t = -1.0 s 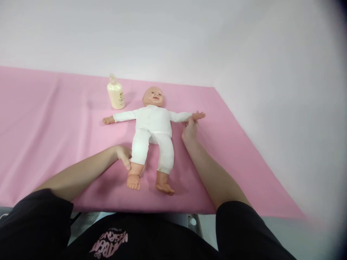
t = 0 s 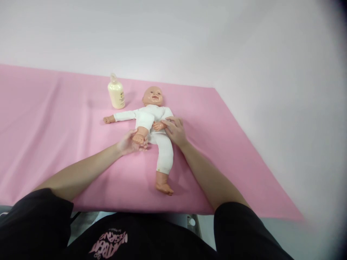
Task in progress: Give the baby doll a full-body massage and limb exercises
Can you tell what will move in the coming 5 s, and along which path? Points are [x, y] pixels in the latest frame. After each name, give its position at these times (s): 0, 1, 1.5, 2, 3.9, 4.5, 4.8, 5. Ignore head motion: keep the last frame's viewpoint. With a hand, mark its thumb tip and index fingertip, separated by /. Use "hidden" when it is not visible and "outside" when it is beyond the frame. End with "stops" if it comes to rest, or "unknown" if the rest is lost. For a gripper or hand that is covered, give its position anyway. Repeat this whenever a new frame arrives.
left hand: [137, 128]/[143, 140] [136, 152]/[142, 155] unknown
right hand: [166, 126]/[161, 121] [177, 118]/[184, 111] [190, 116]/[192, 113] [182, 117]/[191, 110] [183, 116]/[191, 110] [190, 116]/[193, 112] [192, 114]/[194, 110] [194, 113]/[192, 111]

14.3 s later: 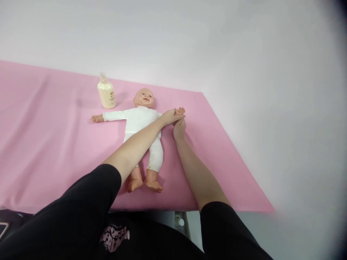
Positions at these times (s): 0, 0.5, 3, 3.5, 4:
left hand: [184, 116]/[182, 115] [183, 114]/[183, 112] [181, 114]/[184, 115] [181, 110]/[183, 114] [184, 115]/[183, 117]

